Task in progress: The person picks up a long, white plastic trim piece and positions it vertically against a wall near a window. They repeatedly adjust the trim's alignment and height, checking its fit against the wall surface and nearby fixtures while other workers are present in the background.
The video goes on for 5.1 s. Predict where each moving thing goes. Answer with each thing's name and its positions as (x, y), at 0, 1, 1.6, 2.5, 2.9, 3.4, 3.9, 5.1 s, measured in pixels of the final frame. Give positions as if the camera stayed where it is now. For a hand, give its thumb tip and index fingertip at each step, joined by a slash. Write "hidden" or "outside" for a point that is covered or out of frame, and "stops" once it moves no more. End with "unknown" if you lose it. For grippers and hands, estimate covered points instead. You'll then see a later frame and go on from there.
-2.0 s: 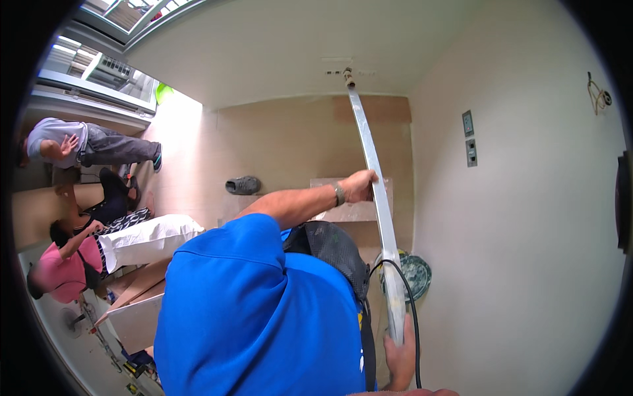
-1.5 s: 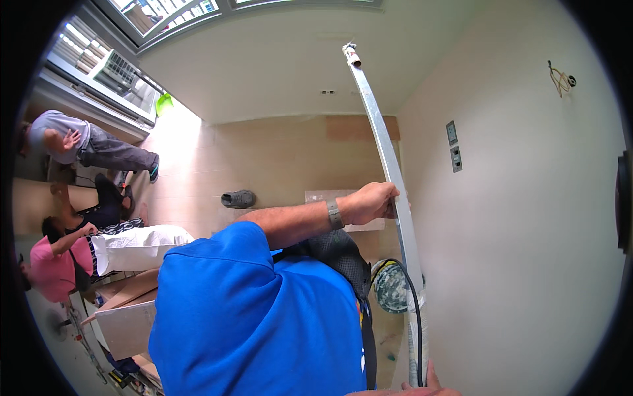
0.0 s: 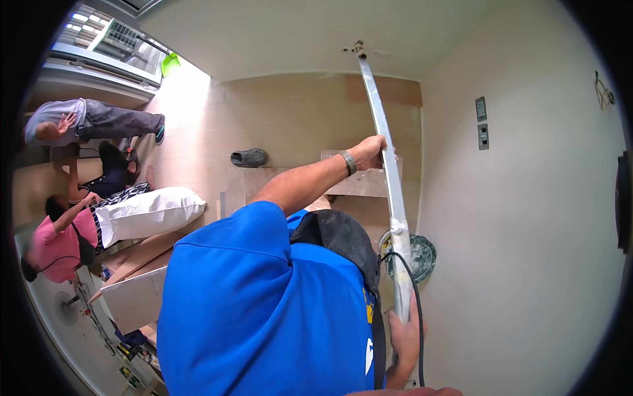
long silver-white pole with a small paint roller: (392, 173) (451, 214) (439, 188) (409, 176) (401, 171) (396, 173) (387, 171) (393, 172)
left hand: (386, 146)/(394, 149) (449, 184)/(458, 192) (430, 157)/(437, 163) (413, 160)/(411, 164) (405, 159)/(404, 161) (401, 160)/(400, 162) stops
right hand: (394, 317)/(416, 292) (425, 371)/(436, 358) (436, 341)/(458, 316) (420, 304)/(427, 301) (410, 278)/(415, 277) (402, 269)/(407, 267) (393, 265)/(398, 263) (399, 263)/(404, 262)

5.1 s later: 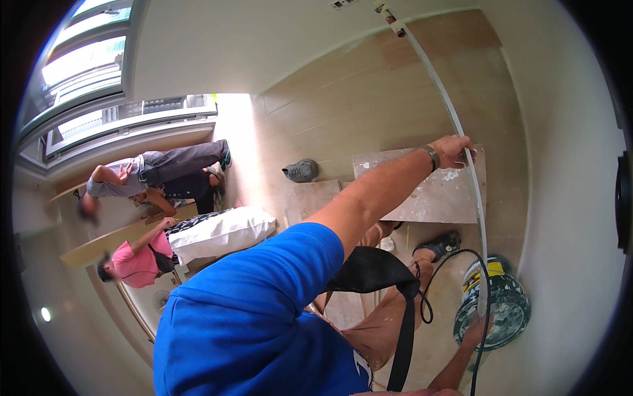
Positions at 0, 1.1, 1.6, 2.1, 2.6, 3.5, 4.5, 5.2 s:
long silver-white pole with a small paint roller: (472, 168) (477, 163) (458, 167) (421, 185) (409, 161) (403, 155) (400, 156) (404, 161)
left hand: (470, 145)/(471, 149) (476, 146)/(476, 145) (464, 167)/(462, 171) (427, 165)/(426, 171) (413, 131)/(417, 140) (407, 131)/(412, 139) stops
right hand: (477, 315)/(486, 312) (483, 313)/(492, 311) (455, 335)/(466, 332) (388, 373)/(413, 361) (387, 362)/(419, 345) (377, 368)/(413, 350) (382, 360)/(412, 343) (386, 353)/(417, 336)

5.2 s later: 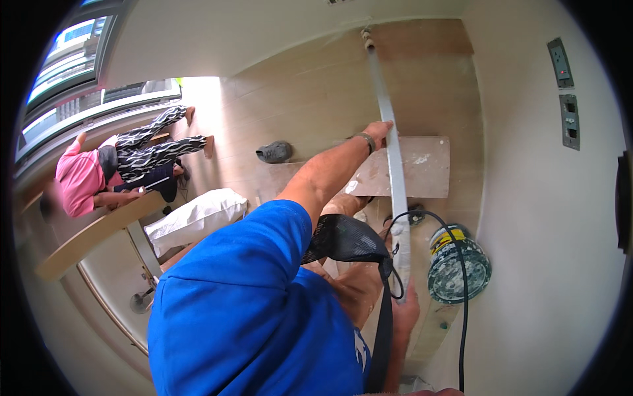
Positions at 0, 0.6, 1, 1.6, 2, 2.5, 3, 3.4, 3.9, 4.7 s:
long silver-white pole with a small paint roller: (394, 148) (423, 161) (421, 168) (430, 169) (423, 156) (413, 158) (397, 160) (390, 162) (380, 161) (376, 157)
left hand: (391, 123)/(395, 130) (419, 130)/(424, 137) (418, 138)/(422, 144) (426, 140)/(428, 146) (419, 123)/(423, 129) (410, 130)/(414, 136) (396, 134)/(400, 139) (386, 137)/(390, 143) (379, 137)/(382, 143) (372, 135)/(376, 139)
right hand: (391, 298)/(412, 280) (412, 317)/(434, 301) (404, 329)/(429, 313) (411, 325)/(436, 309) (413, 295)/(435, 279) (401, 310)/(424, 293) (389, 315)/(413, 298) (379, 323)/(403, 306) (373, 317)/(396, 301) (373, 306)/(392, 291)

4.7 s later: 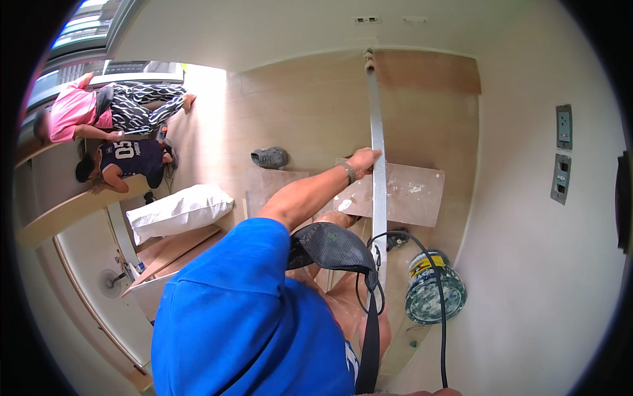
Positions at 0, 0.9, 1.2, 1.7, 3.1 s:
long silver-white pole with a small paint roller: (380, 173) (433, 188) (428, 185) (428, 182) (506, 225)
left hand: (376, 151)/(379, 156) (433, 165)/(435, 171) (425, 157)/(427, 163) (427, 156)/(429, 162) (505, 181)/(506, 187)
right hand: (364, 322)/(384, 307) (398, 342)/(421, 329) (399, 326)/(421, 312) (401, 323)/(424, 307) outside/(461, 392)

